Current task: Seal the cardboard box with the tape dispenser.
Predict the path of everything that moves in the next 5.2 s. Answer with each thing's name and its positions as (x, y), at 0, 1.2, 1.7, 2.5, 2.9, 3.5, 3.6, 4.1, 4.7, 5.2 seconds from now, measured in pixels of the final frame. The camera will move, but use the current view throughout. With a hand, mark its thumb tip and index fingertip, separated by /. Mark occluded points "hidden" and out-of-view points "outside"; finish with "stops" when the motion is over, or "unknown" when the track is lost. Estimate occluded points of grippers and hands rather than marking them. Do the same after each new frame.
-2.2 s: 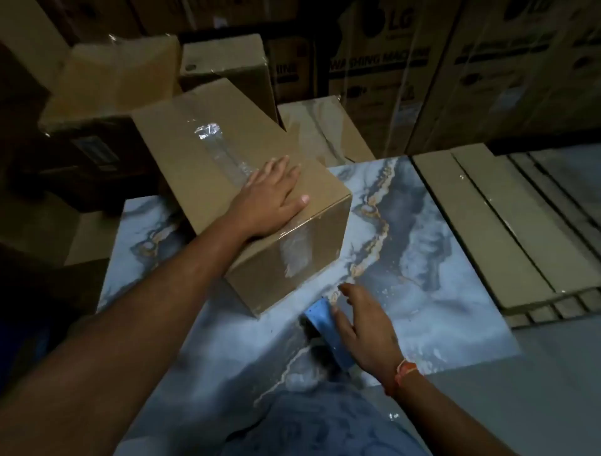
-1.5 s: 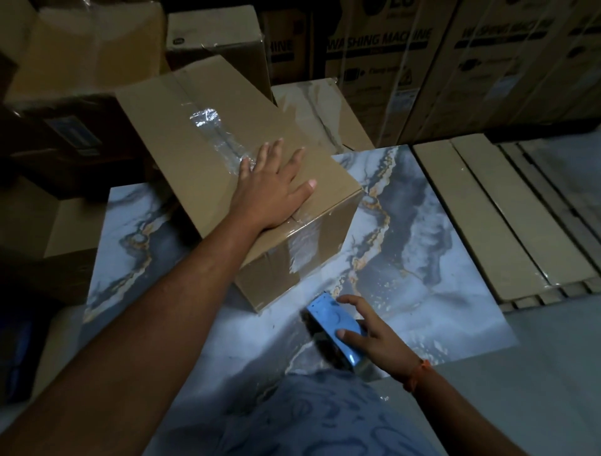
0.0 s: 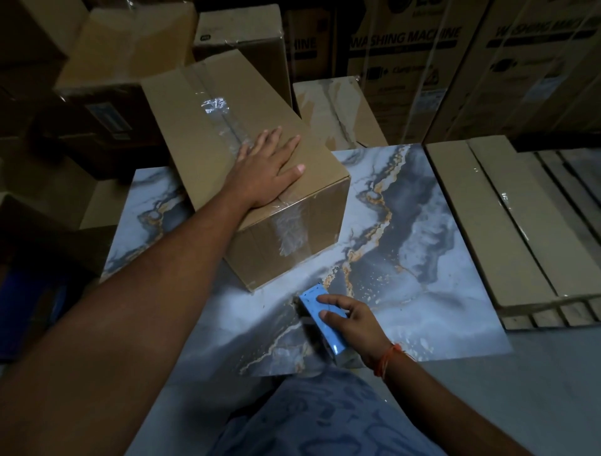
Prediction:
blue tape dispenser: (326, 322) (329, 339) (353, 311) (392, 288) (390, 295) stops
left hand: (299, 165)/(295, 135) (299, 164)/(295, 135) (300, 165)/(295, 134) (300, 165)/(295, 135) (300, 165)/(295, 135) (299, 164)/(296, 134) (299, 164)/(296, 134) (292, 172)/(296, 138) (259, 137)/(245, 110) (287, 177)/(278, 141)
right hand: (323, 314)/(319, 300) (324, 312)/(320, 311) (348, 311)/(348, 295) (369, 304)/(382, 275) (256, 281)/(293, 240) (263, 260)/(294, 245) (266, 260)/(298, 248) (272, 252)/(303, 245) (239, 226)/(281, 199) (267, 257)/(298, 249)

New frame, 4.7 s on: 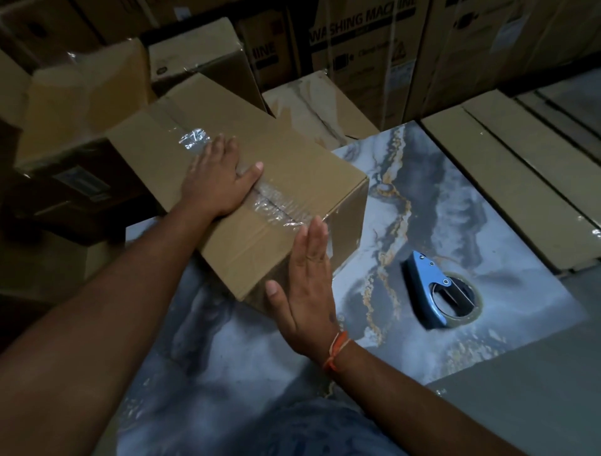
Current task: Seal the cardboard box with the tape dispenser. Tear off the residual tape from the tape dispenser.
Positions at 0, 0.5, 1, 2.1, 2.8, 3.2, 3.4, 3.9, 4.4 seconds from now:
blue tape dispenser: (443, 291) (443, 291) (443, 291) (442, 252) (428, 255) (419, 258) (418, 267) (412, 291) (416, 275)
large taped cardboard box: (244, 188) (243, 191) (238, 188) (235, 200) stops
left hand: (258, 162)/(232, 136) (304, 198)/(281, 161) (342, 252)/(325, 199) (460, 264)/(464, 246) (450, 273)/(455, 256) (440, 279)/(452, 264) (433, 295)/(453, 281) (435, 323)/(443, 310) (433, 311)/(440, 296)
right hand: (271, 272)/(307, 226) (300, 288)/(328, 269) (382, 307)/(383, 285) (487, 295)/(474, 270) (445, 226)/(440, 219) (454, 243)/(447, 227) (460, 258)/(441, 243) (448, 279)/(441, 281) (460, 254)/(455, 254)

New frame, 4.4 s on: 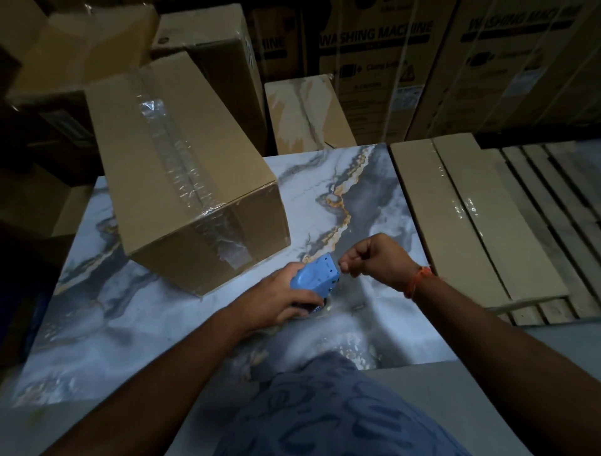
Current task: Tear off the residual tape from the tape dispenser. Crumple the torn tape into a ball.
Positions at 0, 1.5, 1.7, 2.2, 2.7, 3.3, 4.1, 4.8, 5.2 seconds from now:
blue tape dispenser: (316, 280) (327, 290) (324, 290) (319, 291) stops
left hand: (310, 313)/(321, 302) (329, 278)/(329, 264) (330, 275)/(329, 261) (332, 265)/(334, 264) (332, 257)/(332, 259) (332, 256)/(331, 259) (332, 265)/(324, 271) (326, 258)/(322, 256) (329, 274)/(331, 276)
right hand: (352, 270)/(348, 269) (362, 253)/(350, 225) (351, 260)/(339, 229) (348, 278)/(334, 236) (344, 276)/(350, 271) (345, 269)/(343, 279) (338, 287)/(347, 267) (337, 283)/(336, 280) (332, 287)/(325, 291)

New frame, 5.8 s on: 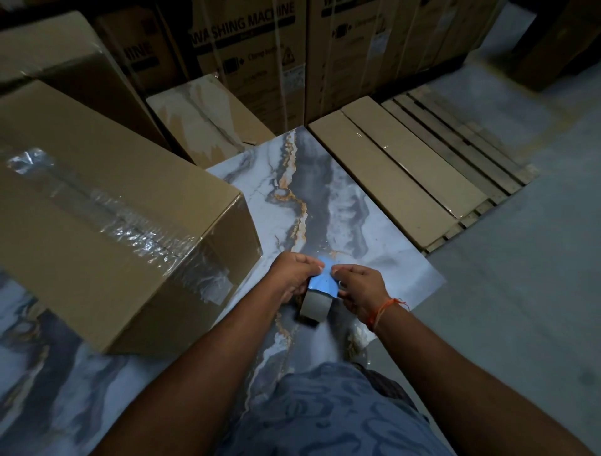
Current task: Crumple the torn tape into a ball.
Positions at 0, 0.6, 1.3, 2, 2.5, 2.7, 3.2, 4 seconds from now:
blue tape dispenser: (320, 287) (325, 258) (321, 249) (319, 250) (321, 251) (323, 251) (320, 252) (310, 263)
left hand: (319, 272)/(323, 269) (323, 258)/(324, 246) (321, 251)/(322, 238) (314, 248)/(300, 236) (314, 250)/(309, 250) (314, 253)/(305, 247) (315, 258)/(319, 247) (317, 288)/(325, 278)
right hand: (334, 273)/(331, 271) (337, 262)/(336, 250) (332, 259)/(330, 248) (331, 254)/(342, 242) (331, 257)/(343, 244) (333, 257)/(343, 243) (332, 263)/(329, 252) (352, 285)/(349, 277)

